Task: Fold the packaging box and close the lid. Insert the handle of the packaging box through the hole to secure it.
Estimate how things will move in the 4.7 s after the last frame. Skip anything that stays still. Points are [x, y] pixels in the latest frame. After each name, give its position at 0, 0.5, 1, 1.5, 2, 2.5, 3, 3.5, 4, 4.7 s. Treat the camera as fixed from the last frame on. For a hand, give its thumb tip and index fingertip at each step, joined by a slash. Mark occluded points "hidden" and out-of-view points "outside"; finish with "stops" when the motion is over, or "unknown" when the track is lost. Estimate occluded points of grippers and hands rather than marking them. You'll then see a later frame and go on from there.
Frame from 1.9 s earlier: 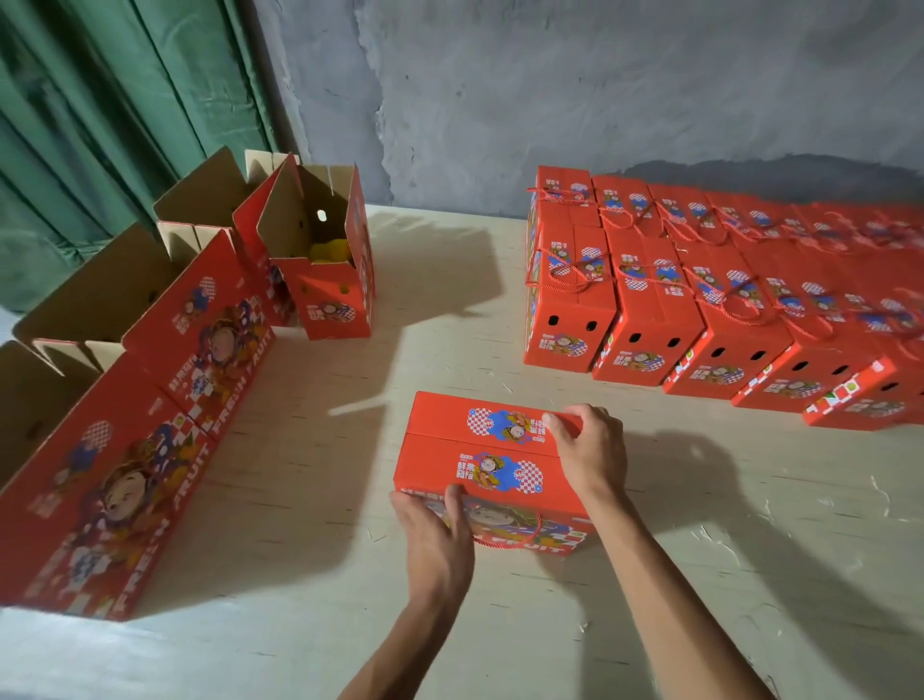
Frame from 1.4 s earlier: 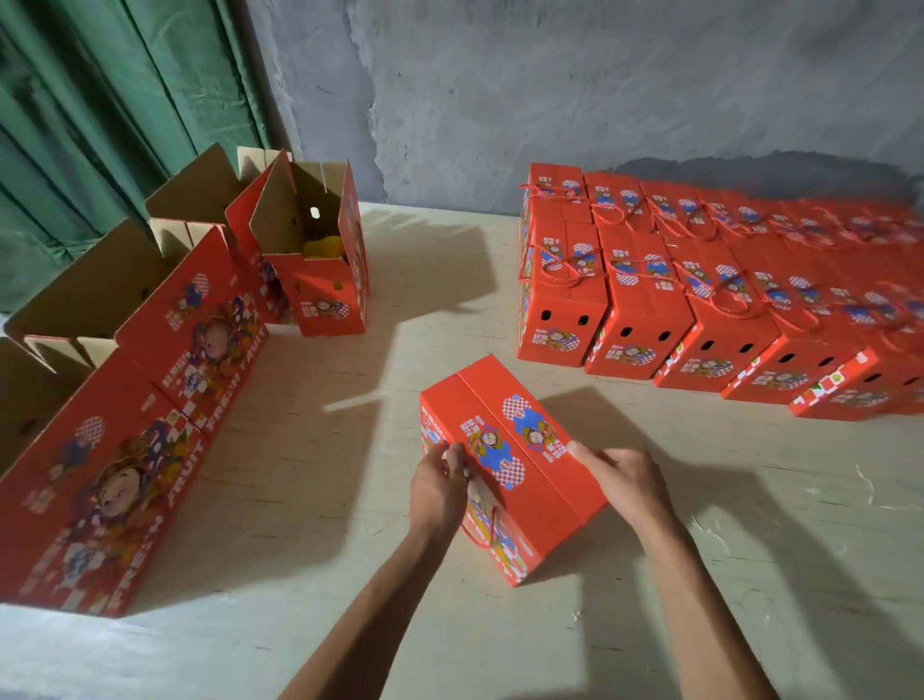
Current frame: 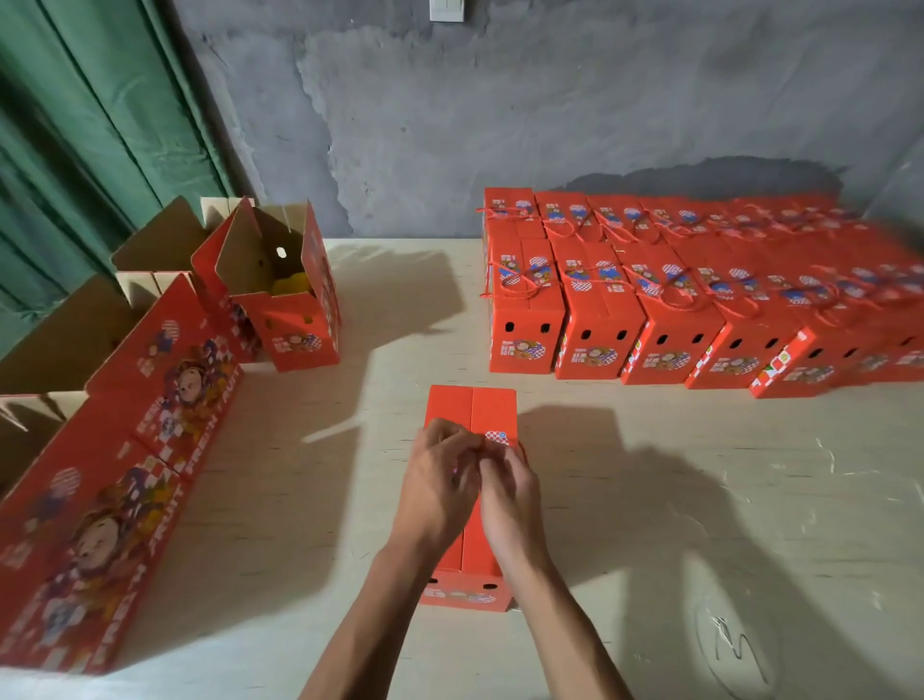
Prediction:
red printed fruit gift box: [471, 491] [469, 490] [469, 491] [454, 415] [434, 294] [451, 236] [463, 242] stops
left hand: [466, 457]/[489, 453] [450, 485]/[441, 518] [512, 499]/[493, 452] [489, 398]/[471, 365] [463, 266]/[450, 246] [476, 214]/[466, 198] [479, 207]/[469, 192] [443, 220]/[444, 205] [315, 254]/[295, 240] [319, 261]/[317, 279]
right hand: [483, 464]/[467, 452] [454, 414]/[445, 410] [471, 405]/[456, 414] [452, 311]/[440, 325] [419, 198]/[420, 204] [438, 155]/[444, 161] [450, 161]/[452, 165] [430, 189]/[433, 194] [354, 233]/[353, 240] [376, 288]/[369, 295]

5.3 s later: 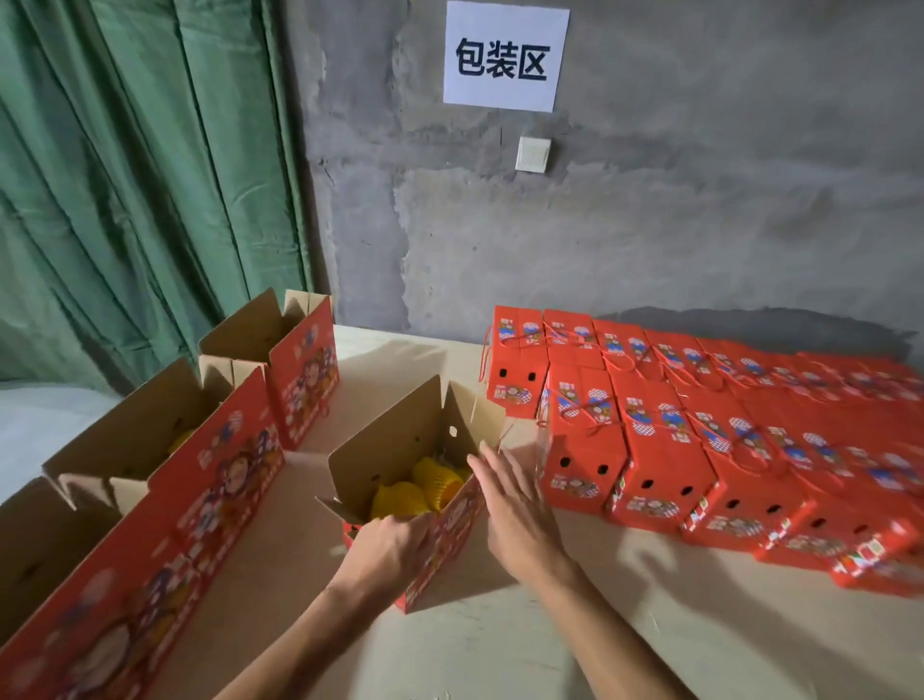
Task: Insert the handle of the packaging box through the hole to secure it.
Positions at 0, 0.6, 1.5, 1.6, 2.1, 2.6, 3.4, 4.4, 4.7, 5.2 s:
red printed fruit gift box: [416, 491] [490, 585] [512, 643] [509, 643] [509, 640] [509, 644] [503, 660] [506, 670] stops
left hand: [436, 527]/[421, 540] [407, 641]/[410, 617] [383, 570]/[409, 557] [408, 588]/[428, 582] [443, 634]/[440, 622] [441, 626]/[432, 531] [458, 648]/[452, 574] [476, 639]/[495, 583] [478, 639]/[492, 593] [484, 632]/[495, 582]
right hand: [505, 509]/[475, 450] [487, 634]/[506, 641] [653, 636]/[643, 648] [616, 655]/[613, 655] [585, 633]/[598, 670] [587, 620]/[617, 587] [588, 672]/[588, 611] [592, 661]/[571, 614] [593, 659]/[572, 615] [584, 653]/[595, 595]

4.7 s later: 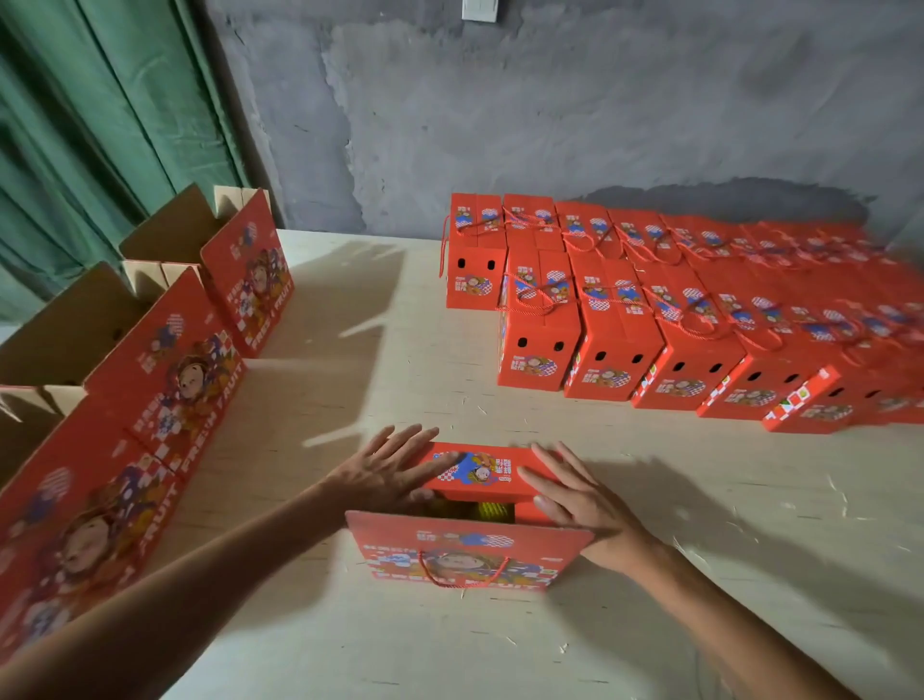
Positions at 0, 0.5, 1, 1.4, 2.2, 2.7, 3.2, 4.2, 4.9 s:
left hand: [433, 489]/[448, 454] [437, 483]/[449, 443] [450, 502]/[442, 445] [450, 494]/[452, 436] [434, 504]/[419, 429] [418, 470]/[420, 445] [361, 468]/[411, 499] [416, 472]/[419, 456] [464, 557]/[440, 482]
right hand: [536, 494]/[519, 463] [531, 492]/[542, 447] [503, 514]/[551, 458] [504, 506]/[550, 444] [501, 500]/[539, 447] [524, 504]/[548, 449] [593, 502]/[554, 478] [534, 486]/[541, 470] [496, 512]/[526, 493]

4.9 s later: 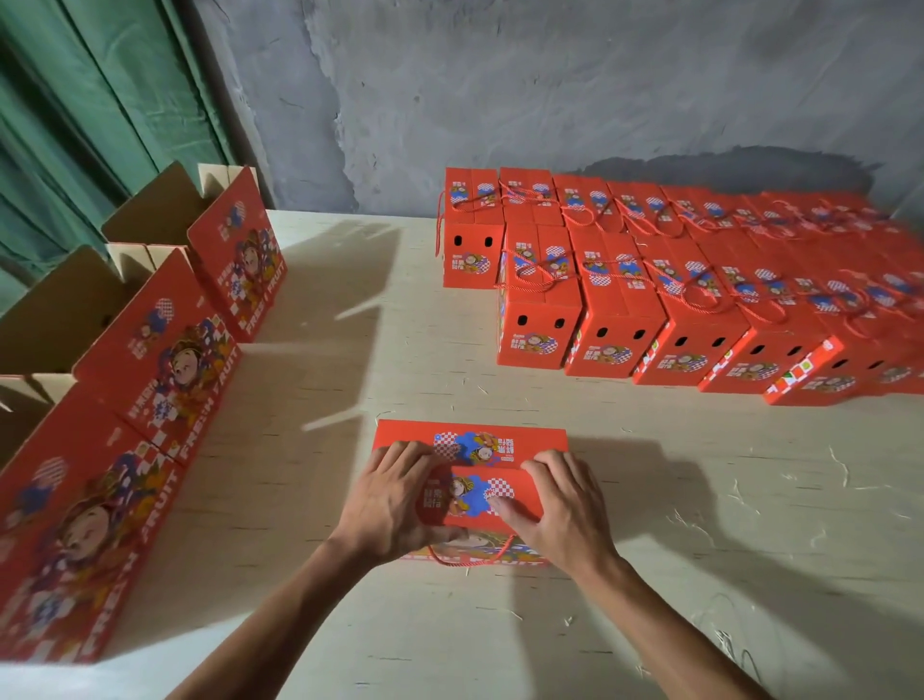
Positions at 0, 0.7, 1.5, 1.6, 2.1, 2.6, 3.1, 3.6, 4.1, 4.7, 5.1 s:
left hand: [469, 536]/[442, 462] [472, 536]/[452, 470] [463, 467]/[466, 467] [452, 470]/[454, 469] [412, 474]/[403, 460] [404, 462]/[392, 474] [403, 457]/[402, 462] [406, 461]/[401, 473] [446, 468]/[443, 470] [446, 460]/[431, 469] [449, 465]/[436, 467]
right hand: [499, 490]/[529, 471] [509, 461]/[514, 469] [507, 465]/[514, 467] [513, 468]/[517, 470] [551, 467]/[552, 472] [555, 465]/[550, 467] [553, 464]/[553, 476] [549, 462]/[550, 474] [508, 470]/[510, 472] [502, 466]/[515, 470] [503, 463]/[516, 470]

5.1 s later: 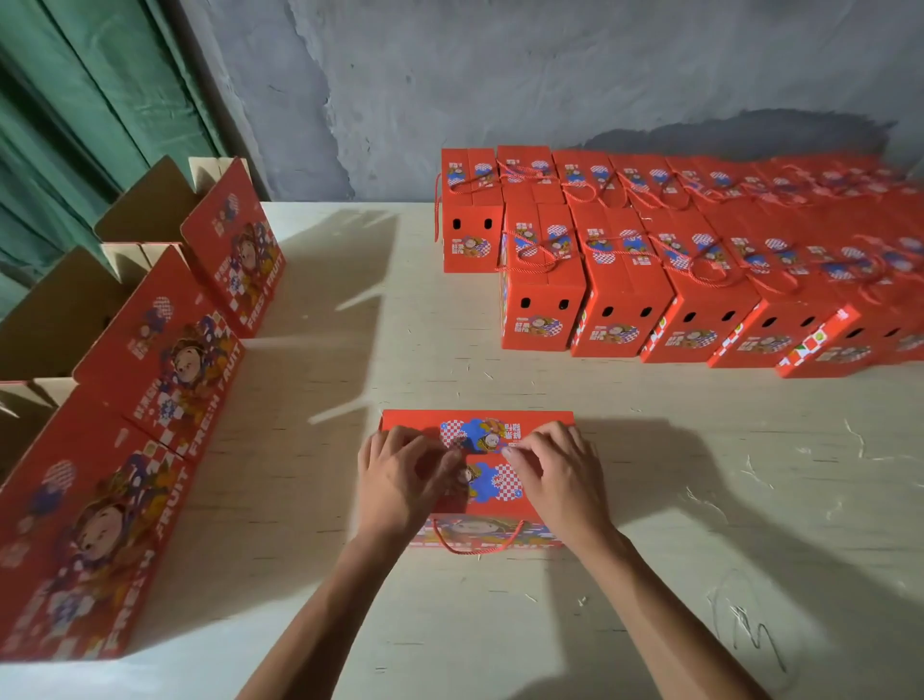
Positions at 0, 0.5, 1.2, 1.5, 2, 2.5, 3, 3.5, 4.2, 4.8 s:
left hand: [456, 454]/[443, 456] [410, 451]/[403, 447] [394, 457]/[407, 442] [395, 453]/[398, 427] [381, 407]/[388, 414] [368, 420]/[376, 431] [401, 442]/[402, 459] [398, 450]/[403, 453] [425, 454]/[426, 449] [426, 448]/[424, 453]
right hand: [511, 450]/[524, 456] [535, 450]/[543, 461] [543, 449]/[549, 470] [552, 446]/[575, 420] [558, 442]/[575, 418] [557, 441]/[574, 419] [560, 438]/[576, 418] [502, 441]/[512, 453] [468, 444]/[486, 456] [533, 438]/[547, 460]

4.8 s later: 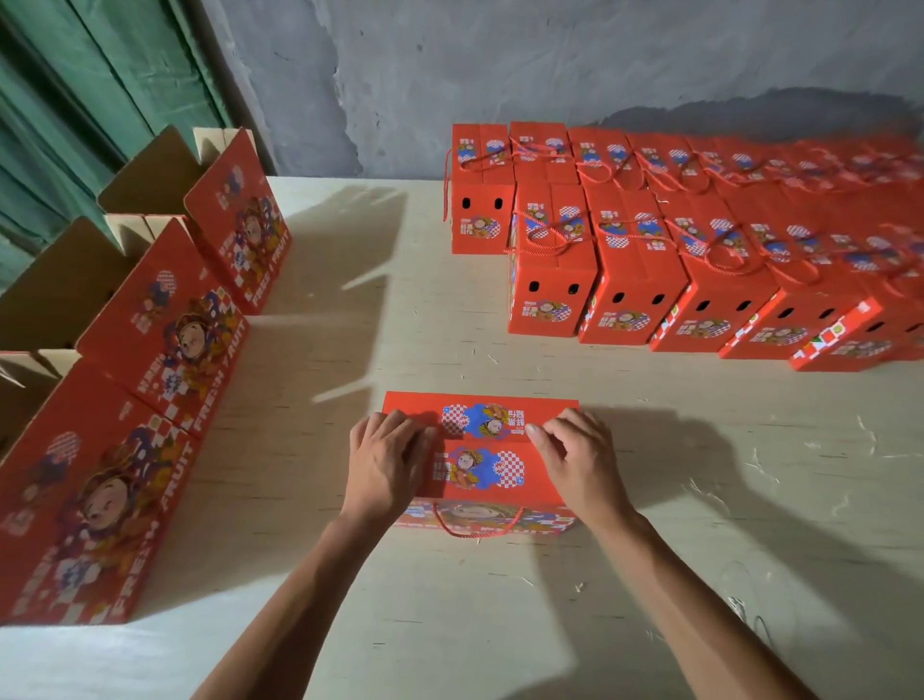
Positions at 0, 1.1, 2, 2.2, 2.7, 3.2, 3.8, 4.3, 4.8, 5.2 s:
red printed fruit gift box: [481, 462] [478, 465] [478, 477] [481, 471] [474, 463] [474, 465] [432, 429] [465, 420] [475, 453] [477, 455]
left hand: [428, 431]/[426, 436] [423, 432]/[411, 445] [395, 452]/[420, 458] [402, 445]/[422, 452] [400, 416]/[413, 393] [414, 405]/[424, 389] [371, 403]/[357, 429] [506, 482]/[478, 481] [520, 456]/[498, 421] [509, 449]/[488, 450]
right hand: [536, 424]/[550, 446] [570, 422]/[559, 444] [566, 461]/[569, 458] [571, 454]/[567, 457] [589, 469]/[572, 472] [564, 444]/[555, 452] [453, 369]/[469, 359] [522, 385]/[483, 340] [537, 384]/[539, 363] [569, 442]/[573, 422]

